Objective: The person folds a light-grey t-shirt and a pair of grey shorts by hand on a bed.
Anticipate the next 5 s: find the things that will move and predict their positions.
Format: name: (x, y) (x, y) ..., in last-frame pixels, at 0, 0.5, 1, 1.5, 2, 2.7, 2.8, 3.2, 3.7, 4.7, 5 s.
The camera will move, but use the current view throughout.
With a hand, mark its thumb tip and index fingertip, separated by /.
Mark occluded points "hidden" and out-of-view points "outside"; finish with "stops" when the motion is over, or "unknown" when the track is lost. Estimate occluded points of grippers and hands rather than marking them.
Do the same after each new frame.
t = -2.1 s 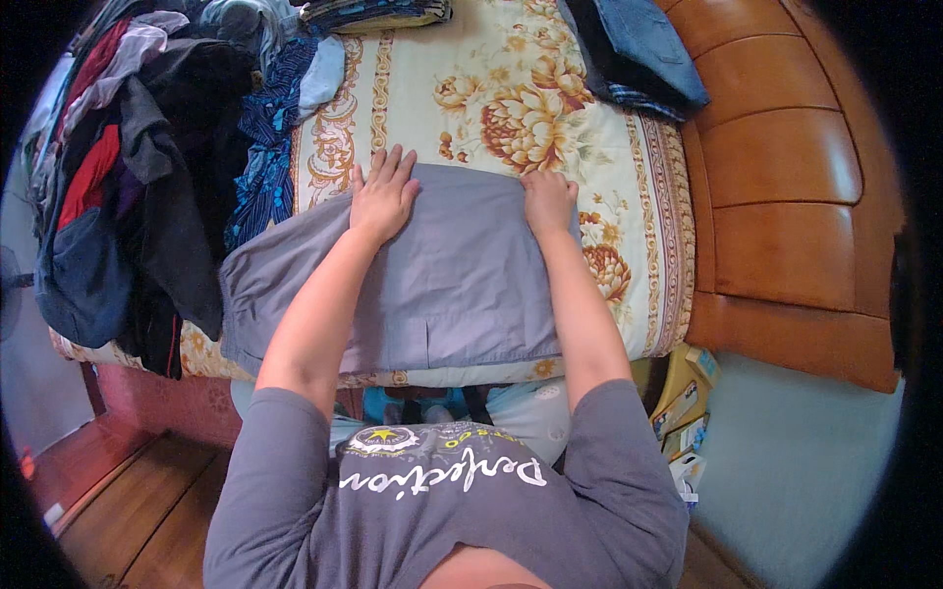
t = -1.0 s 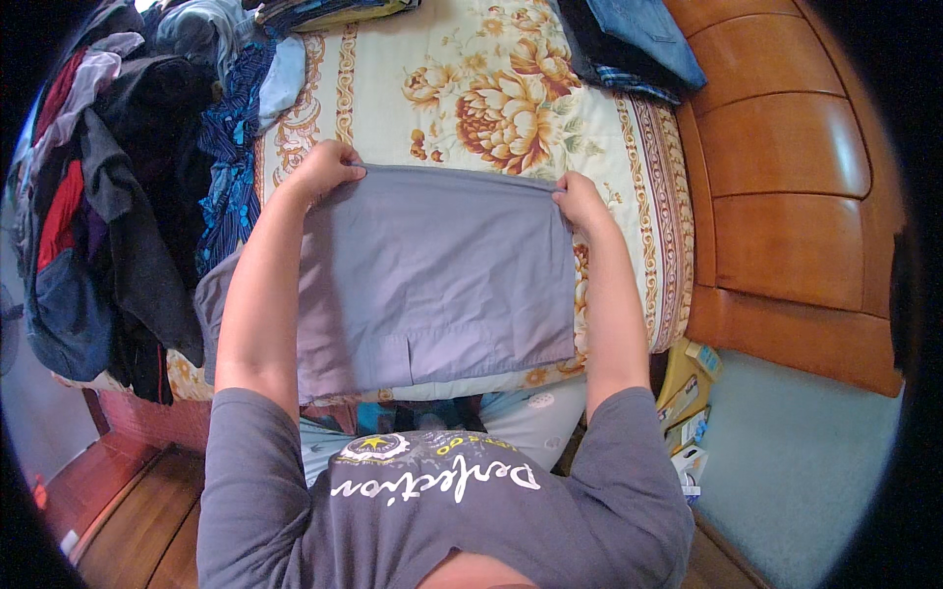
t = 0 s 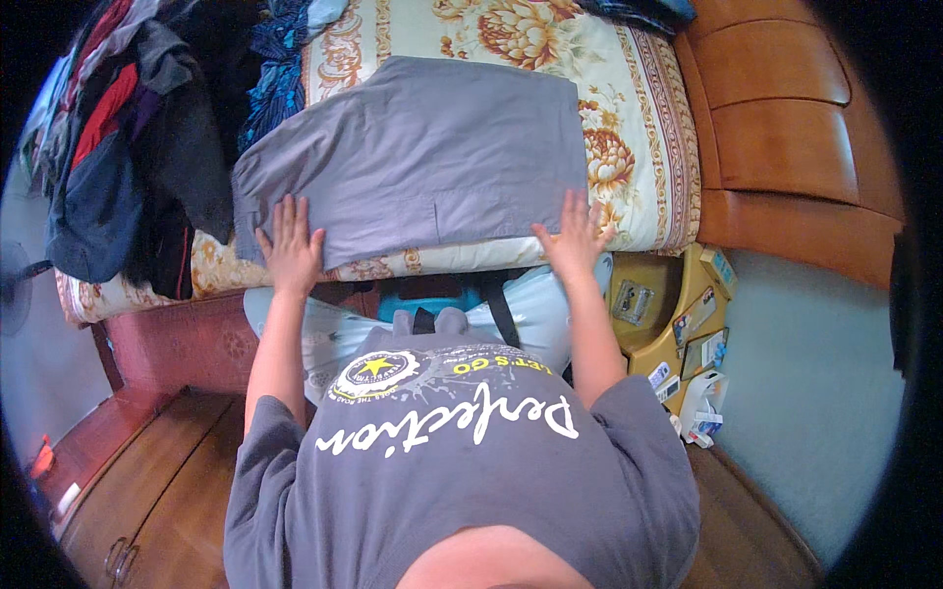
grey shorts: (423, 162) (423, 162) (423, 162) (410, 173) (400, 174) (388, 68) (412, 116) (414, 148) (421, 147) (408, 162) (408, 162)
left hand: (323, 230)/(306, 198) (296, 233)/(275, 207) (276, 165)/(260, 144) (283, 166)/(267, 133) (258, 168)/(259, 153) (197, 201)/(196, 190) (241, 218)/(241, 211) (264, 226)/(271, 197) (260, 231)/(267, 196) (319, 147)/(299, 118) (272, 209)/(252, 183)
right hand: (538, 226)/(572, 191) (433, 220)/(437, 178) (411, 241)/(401, 201) (434, 81)/(440, 56) (501, 97)/(509, 87) (633, 122)/(617, 101) (596, 167)/(581, 146) (579, 195)/(569, 174) (603, 174)/(588, 150) (520, 100)/(539, 75) (475, 216)/(496, 164)

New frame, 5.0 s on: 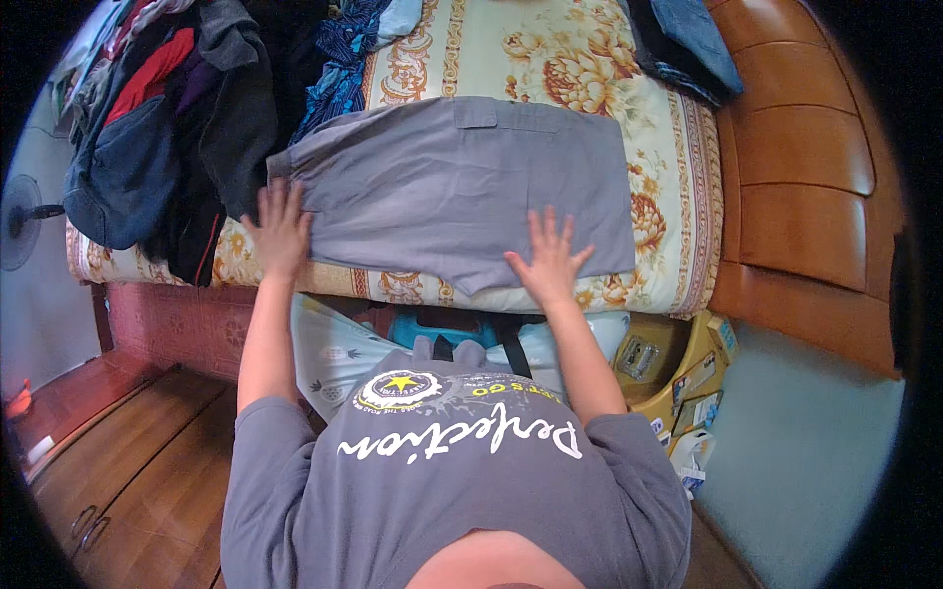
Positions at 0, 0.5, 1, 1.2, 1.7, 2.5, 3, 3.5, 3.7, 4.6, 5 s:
grey shorts: (457, 194) (463, 184) (543, 214) (521, 179) (530, 189) (459, 205) (468, 204) (453, 205) stops
left hand: (309, 213)/(294, 183) (291, 200)/(299, 198) (495, 148)/(478, 116) (589, 219)/(603, 188) (471, 217)/(448, 214) (364, 203)/(344, 179) (394, 219)/(380, 184) (443, 281)/(463, 249) (442, 286)/(462, 259) (472, 172)/(470, 128) (472, 172)/(466, 128)
right hand: (509, 258)/(537, 211) (563, 249)/(598, 219) (598, 177)/(566, 160) (590, 151)/(577, 140) (602, 189)/(621, 173) (531, 186)/(552, 181) (548, 178)/(563, 172) (447, 102)/(465, 100) (447, 105)/(464, 97) (462, 239)/(505, 186) (460, 235)/(503, 183)

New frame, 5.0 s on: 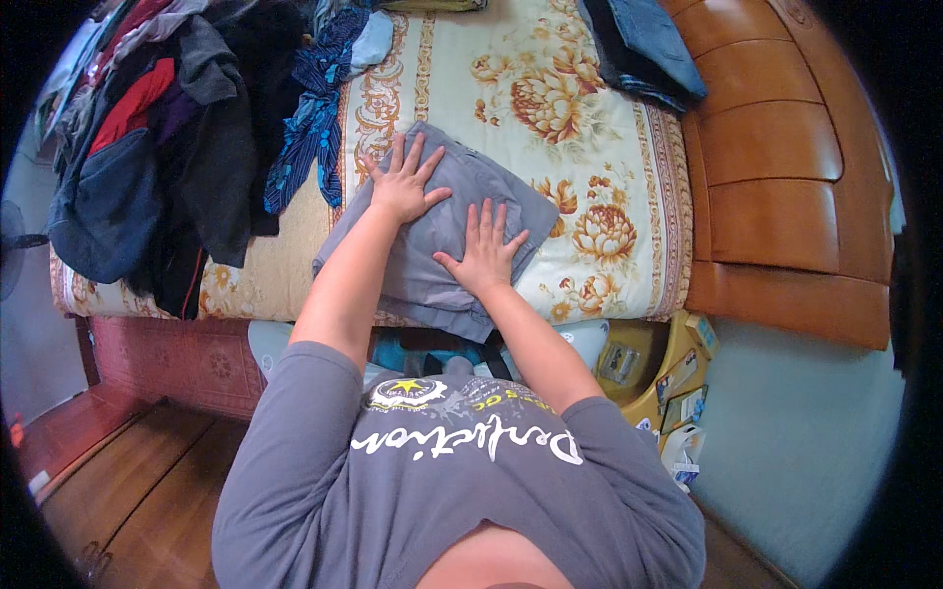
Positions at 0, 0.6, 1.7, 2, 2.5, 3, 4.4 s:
grey shorts: (442, 231) (442, 231) (442, 231) (442, 231) (445, 227) (442, 227) (692, 118)
left hand: (448, 195)/(439, 153) (374, 252)/(354, 216) (411, 268)/(397, 223) (389, 269)/(369, 231) (353, 225)/(348, 222) (350, 235)/(348, 232) (614, 44)/(618, 47)

